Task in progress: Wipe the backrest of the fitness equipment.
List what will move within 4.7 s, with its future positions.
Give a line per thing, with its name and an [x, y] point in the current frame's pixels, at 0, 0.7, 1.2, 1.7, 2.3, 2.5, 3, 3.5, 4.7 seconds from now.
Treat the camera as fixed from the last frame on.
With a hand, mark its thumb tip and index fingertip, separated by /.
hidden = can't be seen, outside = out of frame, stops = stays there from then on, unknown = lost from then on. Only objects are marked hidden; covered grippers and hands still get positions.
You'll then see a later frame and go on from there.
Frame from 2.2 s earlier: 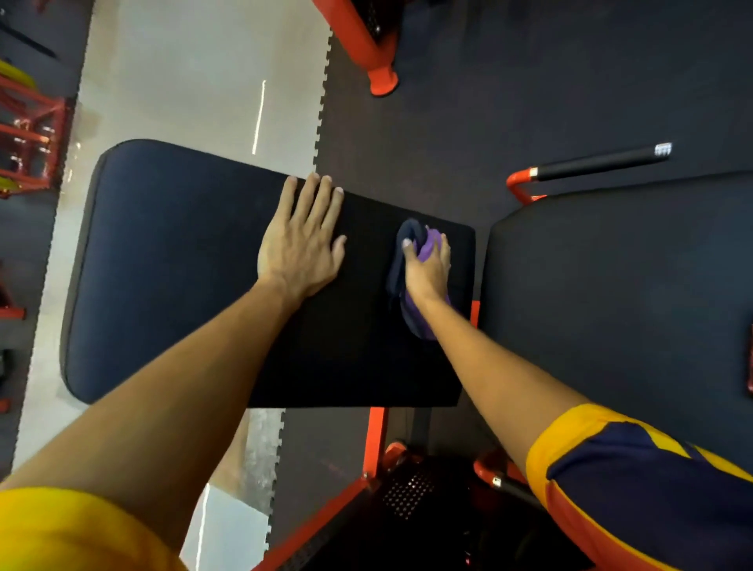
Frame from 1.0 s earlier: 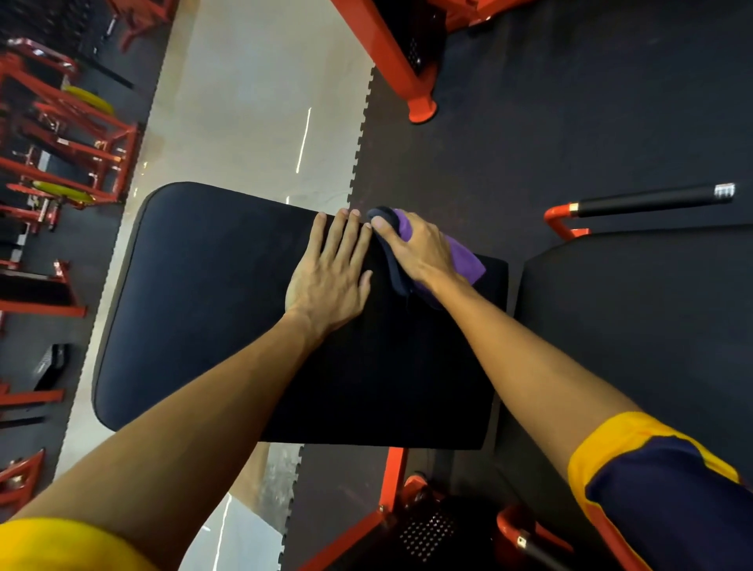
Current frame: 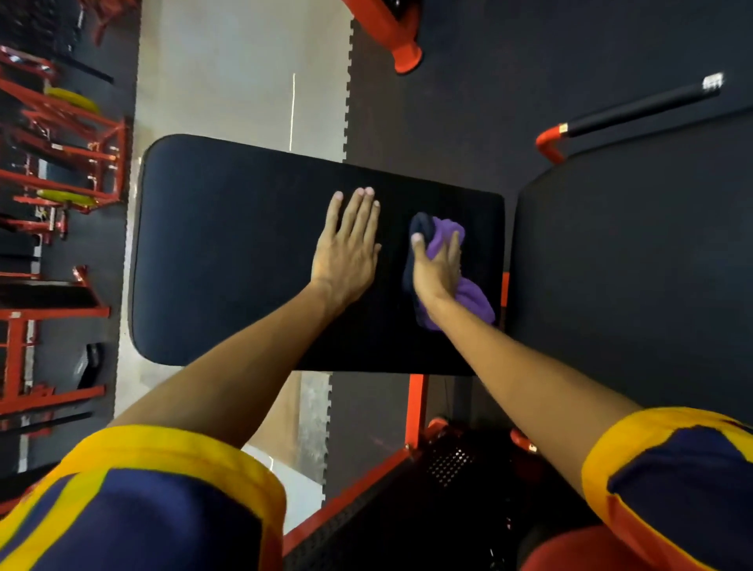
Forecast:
purple cleaning cloth with dark trim: [447, 271] [422, 355] [423, 360] [463, 342] [466, 284] [463, 247] [472, 229] [470, 201] [474, 200]
left hand: [382, 239]/[374, 196] [390, 278]/[388, 233] [394, 277]/[394, 234] [397, 275]/[395, 232] [409, 240]/[406, 195] [410, 211]/[401, 168] [419, 209]/[406, 167] [433, 209]/[409, 166] [436, 211]/[411, 167]
right hand: [416, 238]/[452, 234] [387, 343]/[424, 310] [393, 335]/[432, 313] [458, 310]/[484, 308] [458, 254]/[485, 252] [436, 217]/[466, 208] [451, 199]/[470, 190] [447, 180]/[460, 174] [454, 182]/[480, 177]

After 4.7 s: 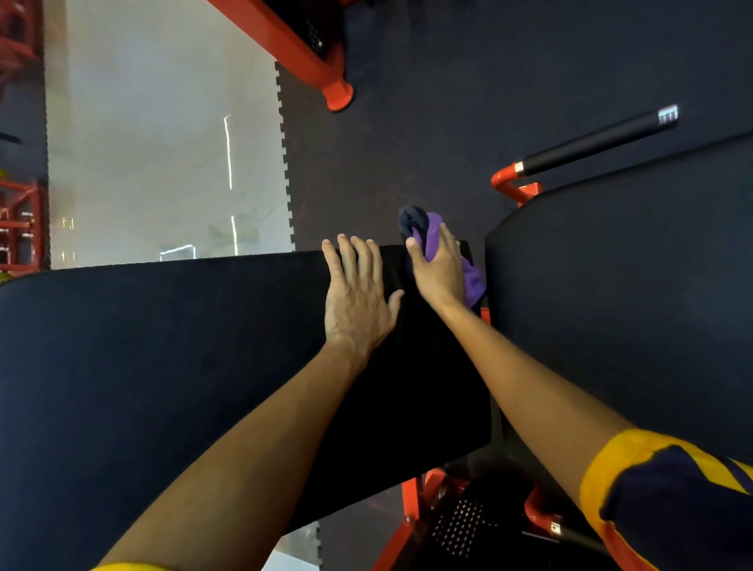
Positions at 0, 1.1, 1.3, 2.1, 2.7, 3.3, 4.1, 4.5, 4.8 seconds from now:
purple cleaning cloth with dark trim: [439, 254] [461, 274] [462, 274] [461, 352] [471, 374] [478, 408] [454, 436] [452, 443] [440, 435]
left hand: [402, 284]/[364, 237] [404, 283]/[369, 237] [405, 283]/[369, 238] [410, 338]/[396, 289] [420, 365]/[409, 316] [426, 410]/[416, 358] [430, 407]/[420, 356] [427, 404]/[419, 356] [384, 422]/[385, 374]
right hand: [414, 239]/[440, 228] [445, 256]/[481, 254] [449, 259]/[481, 256] [439, 334]/[486, 329] [462, 351]/[491, 348] [463, 393]/[490, 389] [448, 420]/[477, 430] [446, 414]/[464, 413] [430, 416]/[457, 402]

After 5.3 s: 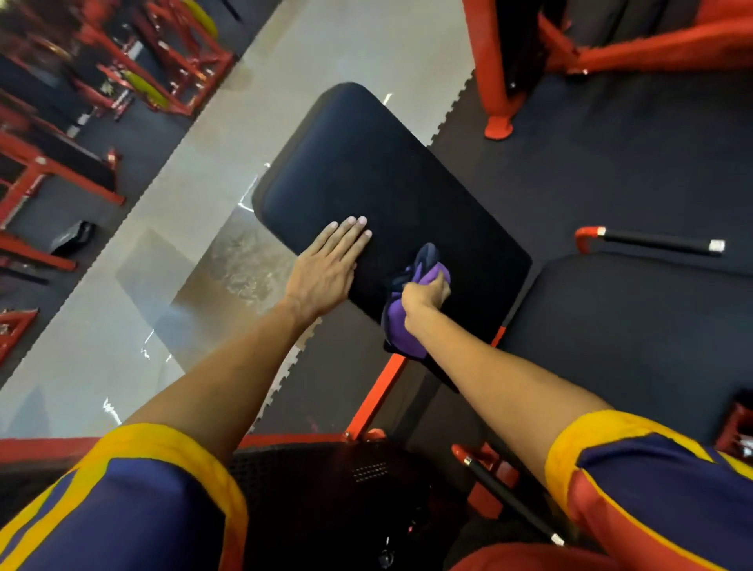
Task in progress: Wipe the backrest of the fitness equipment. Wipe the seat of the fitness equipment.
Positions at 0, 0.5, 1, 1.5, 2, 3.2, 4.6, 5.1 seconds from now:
purple cleaning cloth with dark trim: [413, 301] [351, 267] [545, 262] outside hidden hidden hidden hidden
left hand: [351, 260]/[362, 227] [336, 249]/[326, 277] [534, 240]/[517, 233] outside unknown
right hand: [408, 288]/[431, 268] [333, 264]/[336, 235] [526, 271]/[547, 182] outside unknown

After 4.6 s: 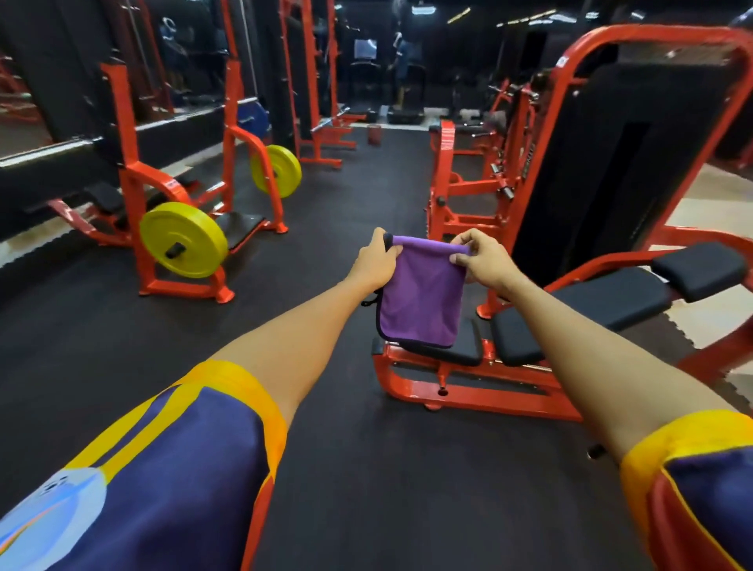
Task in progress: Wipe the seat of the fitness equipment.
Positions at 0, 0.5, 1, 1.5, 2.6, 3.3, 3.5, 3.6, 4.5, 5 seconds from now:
purple cleaning cloth with dark trim: [421, 291] [430, 278] [442, 304] [438, 315] [420, 322] [435, 324] [424, 314] [418, 317] [427, 312] [424, 313]
left hand: [396, 245]/[387, 247] [417, 246]/[410, 246] [419, 292]/[412, 289] [425, 323]/[415, 323] [401, 340]/[400, 338] [404, 336]/[400, 334] [404, 336]/[398, 335] [404, 337]/[397, 338] [403, 322]/[395, 325] [405, 321]/[397, 322]
right hand: [455, 261]/[455, 251] [437, 272]/[439, 269] [444, 292]/[451, 292] [436, 305]/[441, 302] [406, 337]/[398, 327] [433, 344]/[418, 331] [407, 319]/[402, 313] [400, 327]/[394, 326] [411, 310]/[413, 308] [403, 311]/[405, 312]

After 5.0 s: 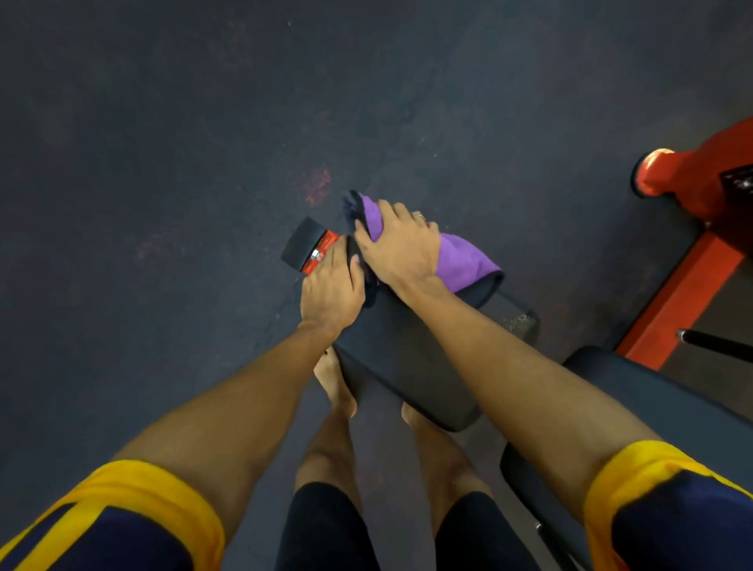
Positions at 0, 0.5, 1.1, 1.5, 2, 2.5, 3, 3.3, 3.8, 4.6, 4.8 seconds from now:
purple cleaning cloth with dark trim: [424, 250] [426, 265] [453, 300] [490, 320] [508, 331] [501, 313] [497, 323] [520, 350] [522, 361] [505, 377] [490, 390]
left hand: [352, 258]/[341, 237] [354, 258]/[345, 237] [363, 259]/[383, 222] [397, 256]/[415, 231] [445, 275]/[448, 255] [441, 274]/[444, 254] [444, 274]/[445, 256] [446, 277]/[449, 256] [463, 311]/[494, 290] [471, 322]/[500, 292] [471, 321]/[500, 292]
right hand: [361, 227]/[382, 215] [368, 232]/[388, 215] [395, 291]/[431, 250] [452, 272]/[489, 255] [483, 279]/[504, 275] [470, 258]/[473, 271] [456, 282]/[484, 284] [524, 305]/[552, 320] [544, 329]/[552, 347] [504, 339]/[535, 347] [487, 359]/[522, 365]

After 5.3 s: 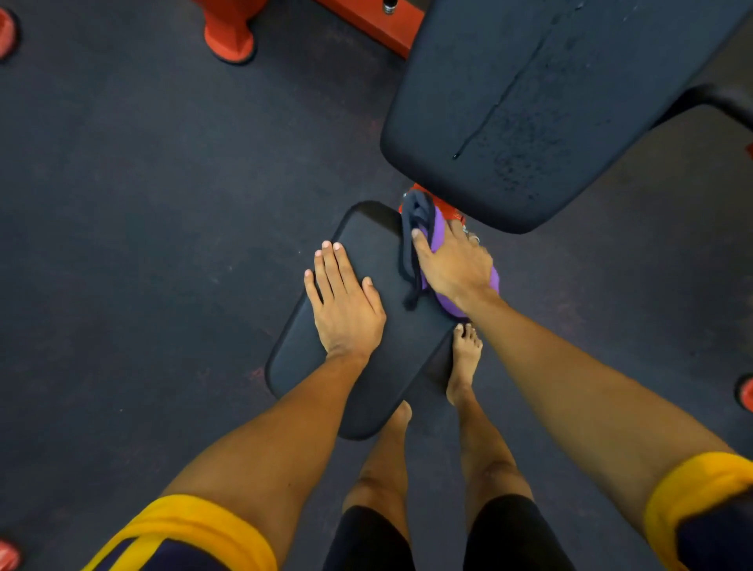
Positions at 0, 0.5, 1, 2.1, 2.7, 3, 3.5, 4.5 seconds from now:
purple cleaning cloth with dark trim: [445, 254] [453, 270] [464, 283] [449, 316] [413, 325] [417, 322] [397, 324] [340, 290]
left hand: [360, 280]/[329, 250] [362, 282]/[337, 250] [390, 311]/[385, 270] [357, 342]/[344, 304] [331, 354]/[306, 321] [327, 354]/[298, 325] [315, 356]/[283, 330] [318, 352]/[280, 331]
right hand: [420, 233]/[445, 215] [448, 249]/[471, 244] [467, 263]/[483, 268] [421, 310]/[462, 292] [364, 336]/[370, 291] [393, 336]/[378, 295] [362, 363]/[347, 320] [290, 314]/[291, 290]

